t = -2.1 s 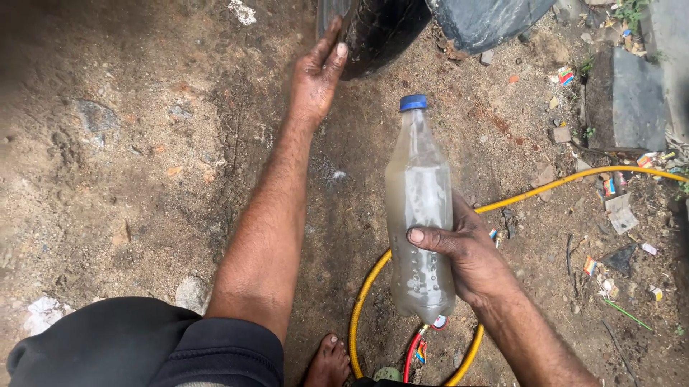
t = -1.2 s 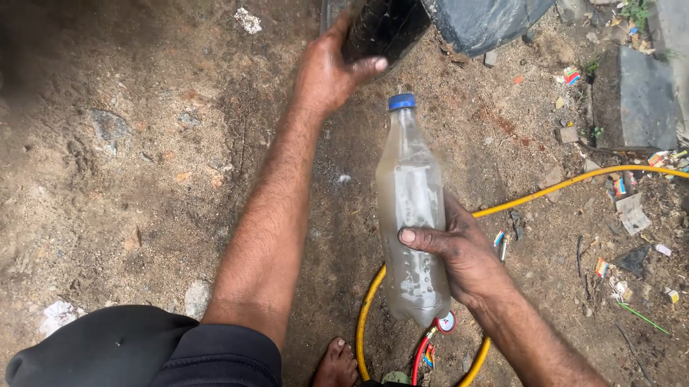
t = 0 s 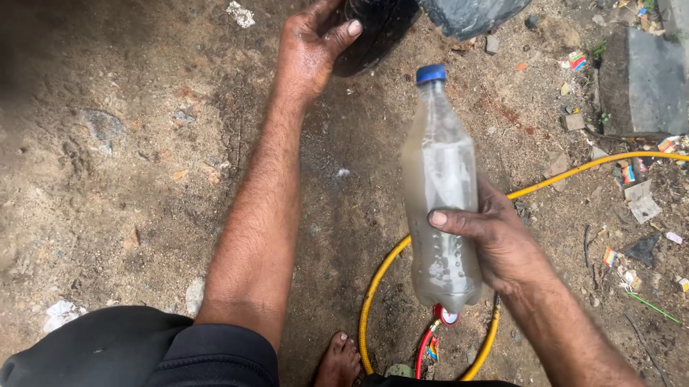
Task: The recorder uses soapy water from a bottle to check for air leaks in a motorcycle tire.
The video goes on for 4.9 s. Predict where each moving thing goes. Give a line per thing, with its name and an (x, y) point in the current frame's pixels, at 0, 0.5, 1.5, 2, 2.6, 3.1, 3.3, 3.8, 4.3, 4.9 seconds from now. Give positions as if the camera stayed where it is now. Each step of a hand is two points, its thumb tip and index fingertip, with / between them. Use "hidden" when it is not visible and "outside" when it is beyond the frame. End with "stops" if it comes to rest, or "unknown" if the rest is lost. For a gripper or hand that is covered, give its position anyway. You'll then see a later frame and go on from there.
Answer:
clear plastic bottle with blue cap: (441, 193) (484, 166) (450, 180) (440, 181) (446, 193) (443, 197) (433, 201) (442, 199) (443, 199) (422, 207)
motorcycle wheel with black tire: (378, 27) (378, 36) (375, 21) (374, 24) (375, 24) (375, 22) (376, 20) (375, 21) (376, 16) (375, 12)
left hand: (357, 27)/outside (362, 26)/(352, 6) (343, 37)/(338, 14) (345, 43)/(333, 18) (351, 56)/(332, 24) (348, 55)/(334, 17) (352, 52)/(338, 15) (346, 51)/(335, 19) (348, 42)/(342, 15) (341, 43)/(333, 22)
right hand: (431, 221)/(441, 172) (470, 194)/(492, 130) (436, 204)/(451, 142) (427, 203)/(442, 147) (432, 216)/(447, 165) (429, 223)/(444, 165) (421, 226)/(439, 171) (432, 227)/(445, 170) (436, 224)/(443, 173) (412, 228)/(426, 170)

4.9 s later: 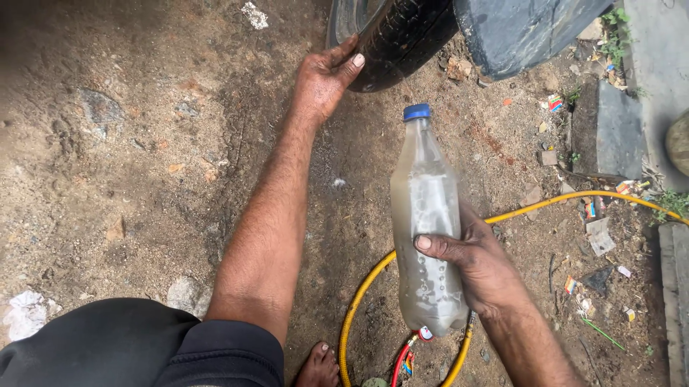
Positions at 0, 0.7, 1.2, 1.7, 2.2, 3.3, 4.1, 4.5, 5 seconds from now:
clear plastic bottle with blue cap: (427, 224) (434, 225) (427, 216) (435, 220) (434, 213) (442, 217) (425, 220) (428, 221) (420, 223)
left hand: (360, 60)/(354, 39) (357, 66)/(343, 58) (352, 82)/(348, 54) (372, 75)/(353, 49) (375, 71)/(354, 45) (364, 88)/(346, 48) (366, 81)/(352, 47) (361, 70)/(353, 52) (376, 75)/(357, 42)
right hand: (419, 243)/(432, 189) (429, 245)/(437, 200) (418, 234)/(424, 191) (428, 237)/(436, 197) (429, 230)/(435, 189) (438, 235)/(441, 191) (419, 233)/(429, 196) (419, 236)/(426, 194) (414, 239)/(422, 194)

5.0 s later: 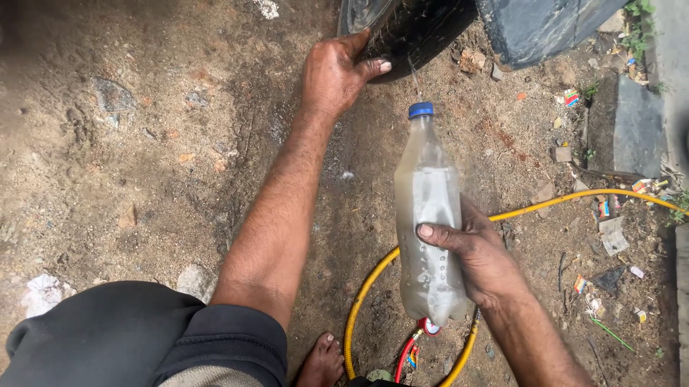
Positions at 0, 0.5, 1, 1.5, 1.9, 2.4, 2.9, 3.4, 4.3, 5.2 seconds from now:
clear plastic bottle with blue cap: (430, 218) (436, 212) (436, 208) (429, 204) (426, 209) (436, 210) (441, 213) (424, 219) (443, 207) (429, 219)
left hand: (387, 66)/(369, 32) (375, 63)/(364, 36) (378, 68)/(367, 31) (379, 45)/(377, 20) (390, 39)/(383, 10) (396, 42)/(381, 8) (380, 59)/(368, 29) (372, 64)/(365, 41) (373, 67)/(362, 45) (374, 53)/(367, 42)

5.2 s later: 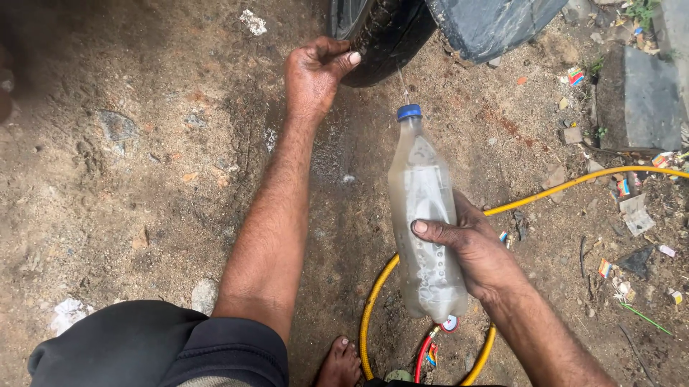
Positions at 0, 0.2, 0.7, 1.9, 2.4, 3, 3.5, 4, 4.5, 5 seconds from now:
clear plastic bottle with blue cap: (425, 216) (428, 209) (428, 205) (434, 213) (432, 211) (438, 208) (443, 214) (442, 209) (438, 217) (427, 212)
left hand: (357, 58)/(350, 48) (353, 47)/(348, 56) (365, 53)/(351, 35) (366, 58)/(351, 32) (377, 36)/(360, 12) (378, 40)/(360, 20) (367, 50)/(352, 33) (367, 31)/(347, 17) (363, 60)/(350, 46) (338, 54)/(351, 40)
right hand: (416, 230)/(425, 187) (419, 227)/(430, 181) (422, 224)/(435, 179) (426, 228)/(432, 183) (422, 228)/(432, 180) (432, 230)/(437, 179) (437, 234)/(440, 187) (435, 229)/(442, 184) (432, 234)/(439, 186) (419, 229)/(429, 179)

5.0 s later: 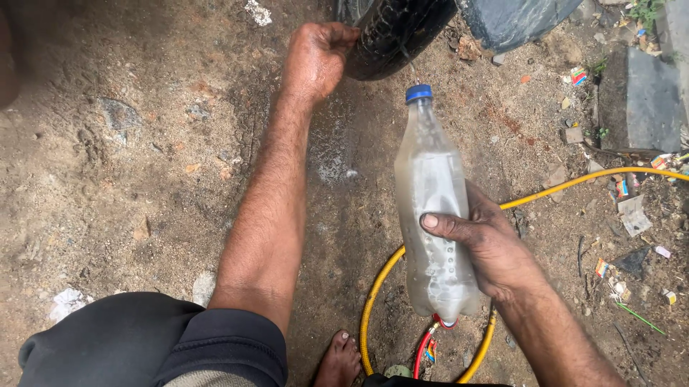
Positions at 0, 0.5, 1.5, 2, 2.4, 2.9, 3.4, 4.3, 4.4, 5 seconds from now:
clear plastic bottle with blue cap: (434, 206) (431, 199) (442, 204) (449, 200) (451, 203) (451, 201) (444, 202) (444, 204) (442, 201) (453, 198)
motorcycle wheel with black tire: (396, 31) (405, 31) (402, 35) (406, 33) (400, 36) (403, 33) (401, 35) (405, 27) (407, 30) (405, 19)
left hand: (345, 46)/(358, 32) (355, 36)/(374, 10) (396, 8)/outside outside (387, 29)/(370, 3) (384, 40)/(366, 11) (398, 14)/outside (388, 21)/(372, 10) (394, 15)/(375, 5) (364, 9)/(365, 20)
right hand: (426, 223)/(435, 174) (423, 216)/(429, 174) (435, 220)/(445, 180) (443, 218)/(449, 172) (444, 225)/(452, 172) (446, 220)/(451, 172) (437, 223)/(443, 173) (441, 222)/(444, 182) (442, 219)/(442, 178) (452, 219)/(454, 170)

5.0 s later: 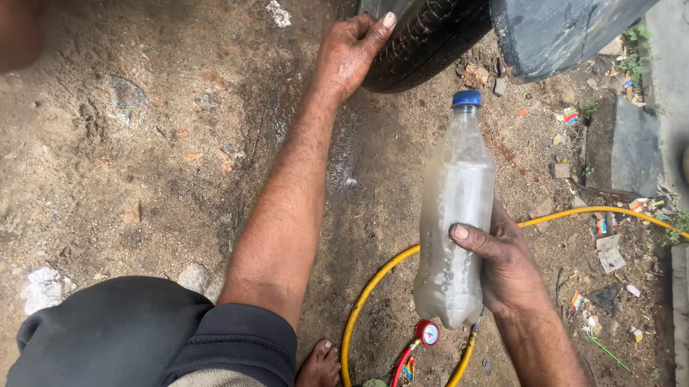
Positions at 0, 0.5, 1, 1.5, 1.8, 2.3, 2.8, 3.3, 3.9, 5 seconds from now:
clear plastic bottle with blue cap: (456, 213) (453, 213) (456, 202) (456, 203) (457, 208) (453, 213) (450, 209) (454, 207) (458, 209) (456, 227)
motorcycle wheel with black tire: (425, 38) (426, 40) (426, 36) (428, 32) (428, 34) (427, 34) (429, 35) (436, 25) (429, 1) (431, 11)
left hand: (389, 22)/(386, 33) (396, 35)/(386, 37) (391, 72)/(387, 35) (390, 74)/(384, 40) (386, 77)/(385, 41) (369, 74)/(383, 38) (373, 49)/(396, 21) (420, 35)/outside (440, 51)/outside (391, 74)/(356, 70)
right hand: (456, 232)/(458, 187) (452, 232)/(457, 188) (460, 215)/(451, 177) (458, 224)/(458, 177) (457, 230)/(459, 184) (453, 233)/(456, 189) (450, 228)/(455, 184) (454, 227)/(462, 181) (461, 231)/(459, 185) (457, 243)/(457, 199)

